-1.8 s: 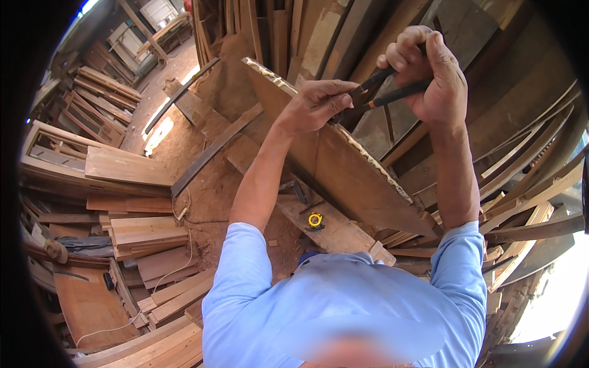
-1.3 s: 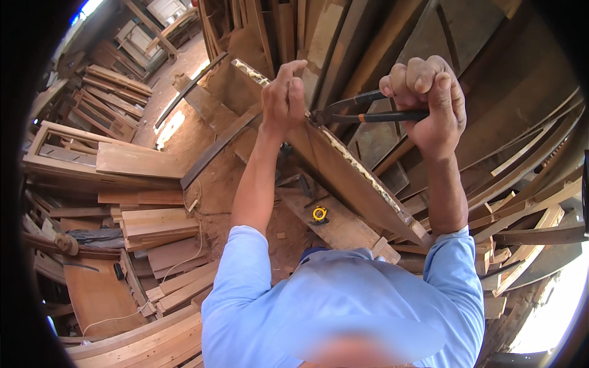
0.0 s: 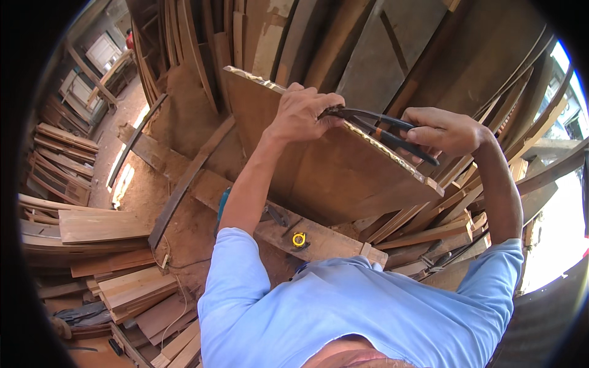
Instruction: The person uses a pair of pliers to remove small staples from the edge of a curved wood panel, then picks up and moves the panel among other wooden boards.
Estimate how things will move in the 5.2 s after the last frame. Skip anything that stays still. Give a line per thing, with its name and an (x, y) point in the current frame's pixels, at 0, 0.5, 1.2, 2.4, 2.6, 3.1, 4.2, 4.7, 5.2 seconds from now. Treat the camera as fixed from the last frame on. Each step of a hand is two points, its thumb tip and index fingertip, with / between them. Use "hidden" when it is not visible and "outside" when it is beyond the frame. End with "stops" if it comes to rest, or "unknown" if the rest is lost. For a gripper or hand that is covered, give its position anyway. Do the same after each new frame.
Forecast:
black long-handled pliers: (377, 124) (378, 111) (377, 141) (376, 135) (372, 116) (371, 115) (374, 131) (416, 144) (429, 200)
wood panel with glue-covered edge: (322, 161) (328, 165) (325, 170) (315, 173) (315, 170) (317, 173) (315, 168) (308, 176) (321, 155)
small metal nail: hidden hidden hidden hidden hidden hidden (323, 111) (309, 104) (312, 69)
left hand: (340, 123)/(337, 107) (338, 126)/(343, 102) (334, 134)/(336, 112) (336, 137)/(331, 114) (335, 132)/(328, 108) (334, 132)/(330, 105) (331, 113)/(325, 110) (304, 108)/(305, 111) (307, 79)/(310, 82)
right hand: (408, 134)/(404, 138) (407, 114)/(406, 121) (403, 162)/(404, 159) (390, 152)/(394, 148) (400, 128)/(400, 124) (401, 127)/(402, 123) (390, 151)/(393, 147) (426, 162)/(417, 161) (428, 199)/(423, 200)

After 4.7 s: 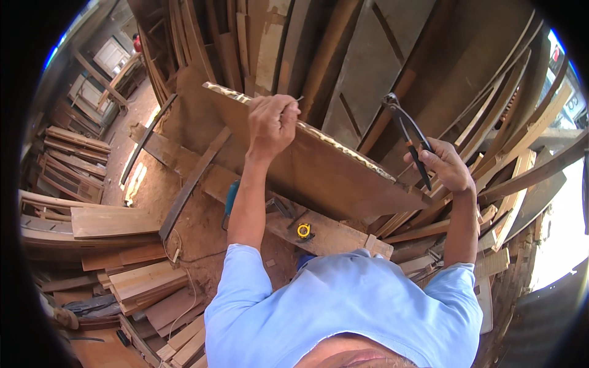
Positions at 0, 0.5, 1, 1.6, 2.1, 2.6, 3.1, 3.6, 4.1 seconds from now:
black long-handled pliers: (409, 134) (432, 195) (377, 245) (341, 236) (251, 195) (200, 232) (184, 258) (169, 260) (174, 268)
wood panel with glue-covered edge: (311, 169) (325, 149) (338, 125) stops
small metal nail: (298, 99) (301, 66) (231, 212) (210, 280) hidden hidden hidden hidden hidden
left hand: (293, 103)/(294, 106) (296, 76)/(299, 79) (303, 226)/(304, 224) (226, 276)/(226, 273) (220, 270)/(221, 270) (200, 300)/(202, 301) (159, 325)/(161, 325) (131, 347)/(134, 346) (188, 299)/(191, 299)
right hand: (419, 152)/(411, 152) (430, 193)/(426, 194) (376, 244)/(378, 246) (343, 237)/(349, 235) (267, 197)/(269, 197) (216, 230)/(220, 227) (199, 252)/(202, 247) (185, 252)/(189, 251) (192, 266)/(198, 263)

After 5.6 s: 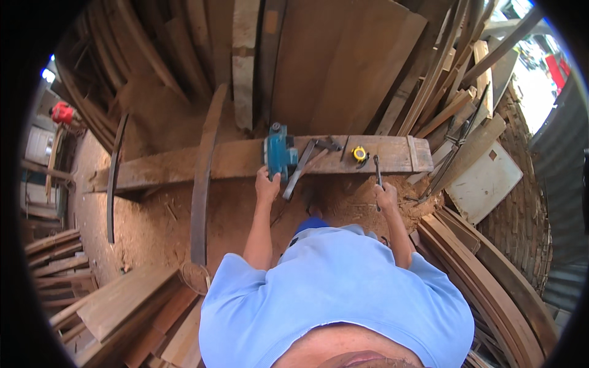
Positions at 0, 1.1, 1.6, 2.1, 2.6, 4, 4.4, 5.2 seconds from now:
black long-handled pliers: (379, 175) (392, 155) (392, 148) stops
wood panel with glue-covered edge: (339, 69) (339, 69) (341, 64) (347, 63) (341, 71) (355, 74) (381, 77) (389, 104)
teal electric planer: (279, 153) (250, 165) (252, 157) (249, 161) stops
left hand: (277, 174)/(265, 167) (249, 175)/(246, 173) (239, 158)/(231, 157) (271, 129)/(267, 127) (289, 49)/(272, 44) (293, 41)/(290, 50) (336, 48)/(328, 51) (324, 82)/(319, 88)
right hand: (375, 185)/(375, 189) (386, 163)/(394, 164) (387, 20)/(397, 14) (396, 14)/(401, 13) (410, 25)/(411, 20) (436, 42)/(439, 39) (416, 4)/outside (407, 14)/(421, 15)

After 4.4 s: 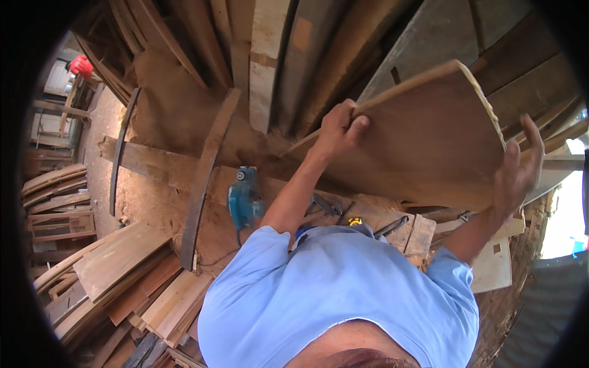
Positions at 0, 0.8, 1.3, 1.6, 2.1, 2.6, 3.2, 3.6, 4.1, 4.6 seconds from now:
wood panel with glue-covered edge: (419, 143) (419, 169) (425, 173) (427, 170) (429, 173) (424, 164) stops
left hand: (369, 119)/(357, 114) (343, 142)/(338, 141) (353, 148)/(346, 147) (350, 151)/(348, 149) (369, 152)/(361, 147) (364, 153)/(358, 146) (364, 158)/(357, 152) stops
right hand: (514, 134)/(526, 119) (492, 135)/(509, 136) (512, 167)/(520, 167) (515, 165)/(520, 161) (527, 160)/(528, 153) (523, 159)/(527, 152) (524, 168)/(529, 159) stops

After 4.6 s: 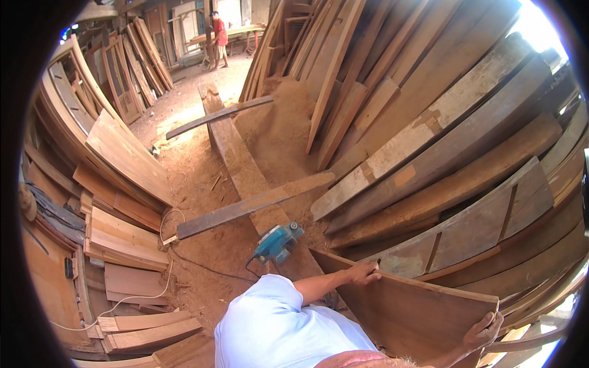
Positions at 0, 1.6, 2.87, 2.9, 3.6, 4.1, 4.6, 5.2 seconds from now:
wood panel with glue-covered edge: (414, 313) (414, 314) (417, 315) (419, 308) (420, 324) (417, 322) (413, 304) (411, 304)
right hand: (492, 313)/(497, 311) (492, 315)/(496, 312) (501, 306)/(507, 305) (508, 307)/(512, 308) unknown

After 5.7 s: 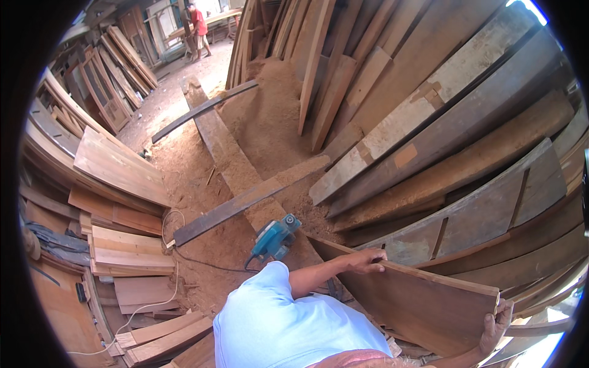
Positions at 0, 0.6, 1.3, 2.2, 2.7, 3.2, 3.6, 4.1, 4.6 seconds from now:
wood panel with glue-covered edge: (416, 300) (423, 302) (420, 305) (436, 298) (420, 304) (412, 296) (407, 292) (412, 287) (414, 286)
left hand: (382, 272)/(384, 263) (418, 279)/(413, 275) (415, 286)/(410, 274) (381, 277)/(380, 269) (380, 261)/(378, 249) (359, 240)/(357, 220) (342, 225)/(341, 210) (347, 219)/(346, 204) (348, 220)/(347, 202)
right hand: (490, 315)/(496, 313) (491, 317)/(496, 312) (490, 328)/(500, 308) (488, 317)/(495, 308) outside (452, 362)/(456, 352) (455, 358)/(456, 347) (461, 351)/(462, 340) (461, 351)/(463, 341)

